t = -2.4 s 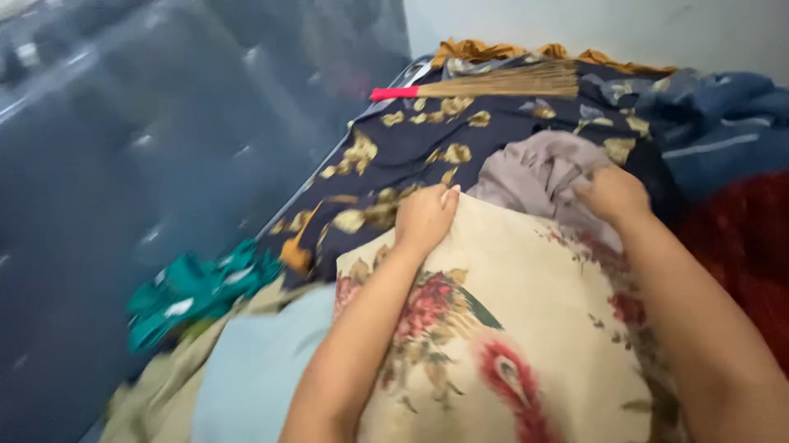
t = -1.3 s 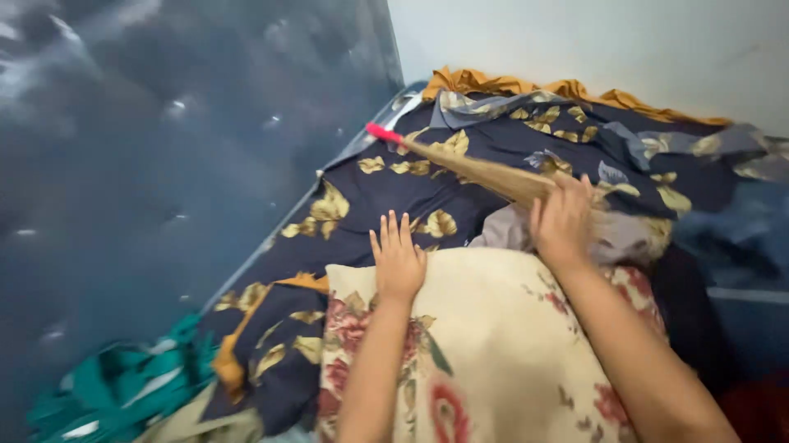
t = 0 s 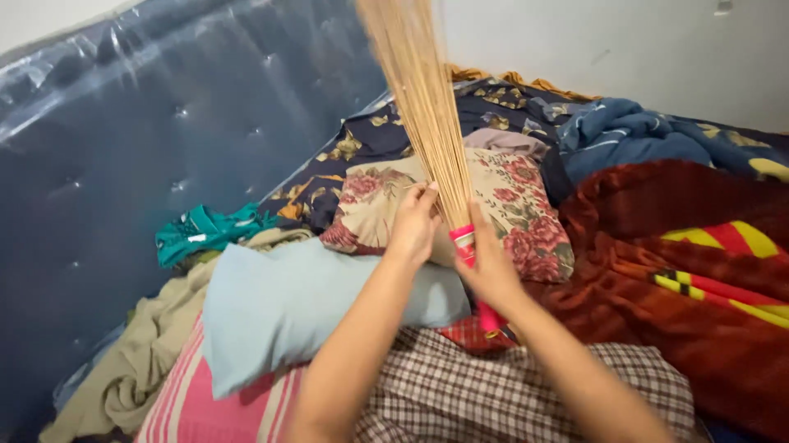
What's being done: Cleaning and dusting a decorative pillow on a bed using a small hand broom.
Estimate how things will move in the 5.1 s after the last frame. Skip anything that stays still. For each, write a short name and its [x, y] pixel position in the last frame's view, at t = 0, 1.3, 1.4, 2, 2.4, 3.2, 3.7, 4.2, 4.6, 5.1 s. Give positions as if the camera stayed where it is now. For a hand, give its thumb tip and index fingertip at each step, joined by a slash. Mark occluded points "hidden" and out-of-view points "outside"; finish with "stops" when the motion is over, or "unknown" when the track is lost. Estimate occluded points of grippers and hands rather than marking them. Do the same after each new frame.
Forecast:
straw hand broom with pink handle: [441, 166] [549, 149] [552, 158] [439, 221] [504, 176] [449, 191] [536, 210] [438, 233] [545, 173] [420, 213]
left hand: [431, 183]/[438, 181] [403, 242]/[394, 219] [402, 241]/[393, 219] [405, 241]/[395, 222] [398, 240]/[380, 213] [392, 242]/[376, 213] [392, 240]/[385, 222] stops
right hand: [455, 254]/[485, 201] [524, 251]/[550, 213] [519, 259]/[544, 225] [512, 281]/[511, 250] [513, 269]/[530, 226] [490, 293]/[493, 249] [531, 273]/[550, 232] [481, 307]/[474, 255] [522, 252]/[554, 219] [474, 307]/[469, 257]

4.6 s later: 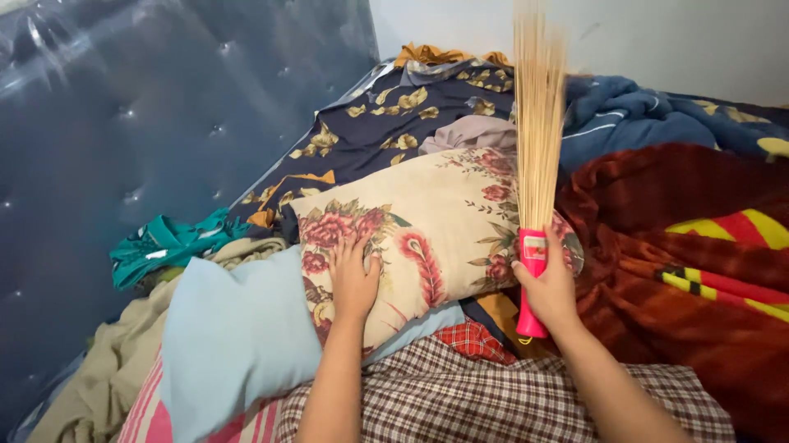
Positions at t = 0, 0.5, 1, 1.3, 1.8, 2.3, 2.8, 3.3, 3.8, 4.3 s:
straw hand broom with pink handle: [536, 178] [401, 227] [536, 199] [476, 216] [540, 161] [412, 191] [409, 252] [508, 205] [441, 197] [486, 187]
left hand: [374, 256]/[365, 236] [376, 254]/[367, 233] [376, 255]/[367, 234] [377, 255]/[362, 232] [374, 248]/[357, 224] [368, 252]/[360, 234] [364, 246]/[351, 224] [367, 248]/[356, 227] [339, 250]/[309, 227] [356, 250]/[315, 224]
right hand: [513, 265]/[547, 227] [464, 327]/[456, 271] [523, 266]/[551, 226] [490, 297]/[504, 246] [512, 270]/[540, 216] [477, 306]/[483, 246] [460, 339]/[451, 279] [493, 286]/[520, 243] [463, 313]/[480, 255] [490, 293]/[511, 240]

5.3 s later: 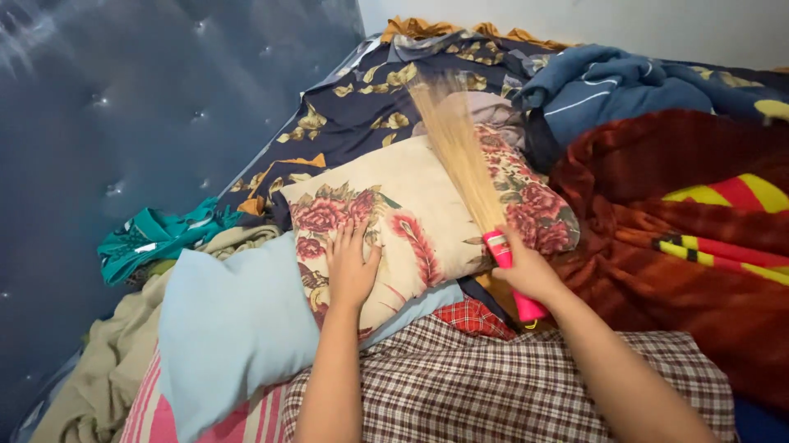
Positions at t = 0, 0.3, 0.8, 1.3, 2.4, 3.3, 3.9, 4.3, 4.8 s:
straw hand broom with pink handle: [481, 199] [537, 141] [532, 178] [403, 207] [495, 203] [524, 182] [405, 221] [518, 167] [471, 200]
right hand: [496, 272]/[503, 223] [515, 245]/[545, 195] [520, 238]/[543, 205] [471, 288]/[461, 245] [507, 263]/[520, 221] [520, 243]/[542, 206] [457, 290]/[453, 246] [513, 236]/[537, 204] [482, 255]/[495, 223]

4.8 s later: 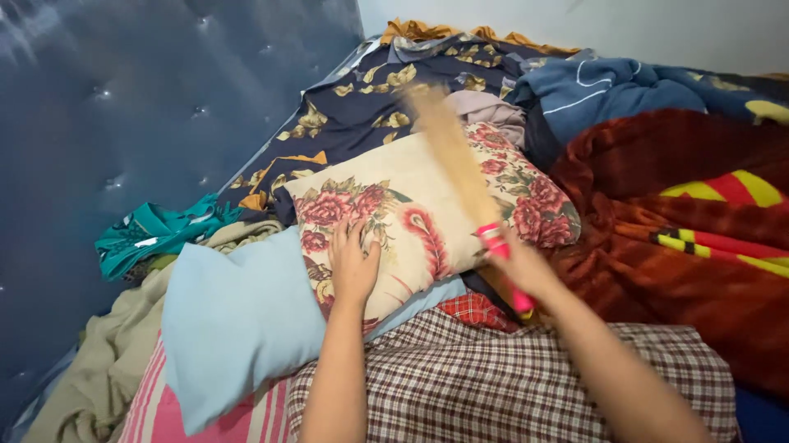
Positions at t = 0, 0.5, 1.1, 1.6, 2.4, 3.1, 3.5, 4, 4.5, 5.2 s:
straw hand broom with pink handle: [476, 199] [438, 220] [398, 243] [435, 216] [522, 175] [470, 202] [422, 239] [535, 186] [443, 217] [362, 194]
left hand: [375, 243]/[362, 220] [372, 236]/[345, 211] [367, 236]/[337, 212] [373, 237]/[349, 213] [384, 244]/[371, 221] [385, 240]/[372, 220] [361, 232]/[331, 211] [359, 232]/[333, 213] [384, 240]/[367, 219] [364, 266]/[331, 218]
right hand: [487, 254]/[500, 221] [471, 284]/[468, 241] [429, 315]/[432, 261] [481, 274]/[483, 236] [525, 234]/[529, 224] [495, 256]/[503, 239] [472, 313]/[469, 260] [528, 230]/[534, 215] [463, 282]/[472, 246] [531, 222]/[539, 182]

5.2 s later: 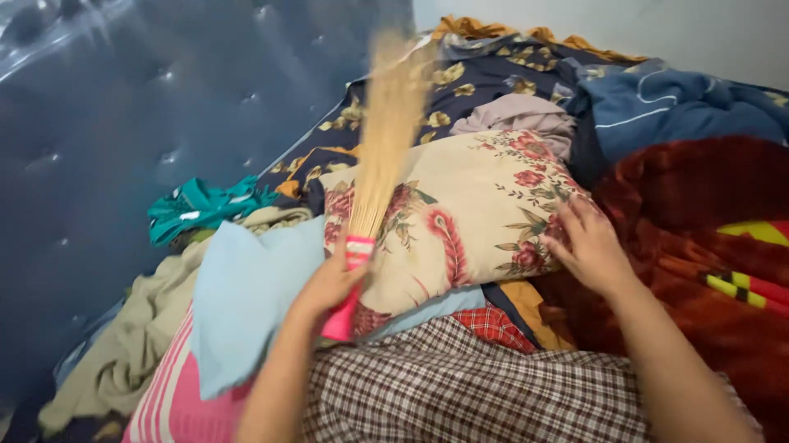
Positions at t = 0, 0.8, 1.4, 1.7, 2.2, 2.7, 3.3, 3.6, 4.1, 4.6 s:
straw hand broom with pink handle: [374, 191] [373, 187] [469, 179] [512, 237] [516, 226] [502, 212] [502, 190] [518, 244] [483, 222] [516, 237]
left hand: [368, 260]/[340, 210] [385, 249]/[365, 215] [463, 269]/[431, 210] [494, 331]/[490, 263] [493, 326]/[486, 252] [486, 305]/[483, 256] [499, 278]/[481, 211] [500, 315]/[491, 256] [480, 283]/[455, 231] [496, 301]/[492, 247]
right hand: [546, 237]/[559, 196] [557, 237]/[576, 199] [559, 235]/[577, 201] [570, 230]/[589, 195] [569, 229]/[593, 194] [571, 225]/[596, 192] [571, 229]/[592, 196] stops

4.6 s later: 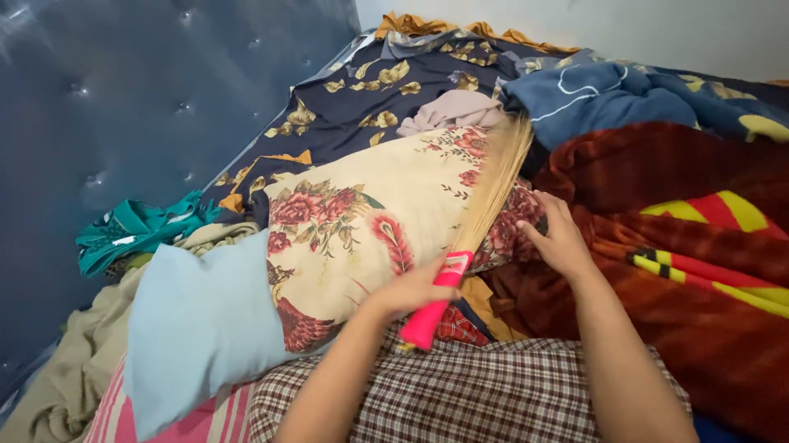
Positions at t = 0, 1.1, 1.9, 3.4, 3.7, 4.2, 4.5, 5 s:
straw hand broom with pink handle: [471, 231] [440, 222] [435, 224] [507, 192] [435, 177] [479, 161] [376, 237] [376, 235]
left hand: [456, 296]/[449, 243] [428, 279]/[411, 229] [438, 292]/[431, 248] [348, 242]/[322, 220] [368, 248]/[358, 217] [367, 247]/[351, 218] [336, 243]/[314, 209] [328, 233]/[296, 211]
right hand: [520, 223]/[535, 190] [521, 229]/[534, 196] [438, 286]/[447, 243] [501, 244]/[515, 204] [463, 250]/[487, 205] [478, 240]/[503, 192] [449, 311]/[429, 255] [432, 331]/[414, 262]

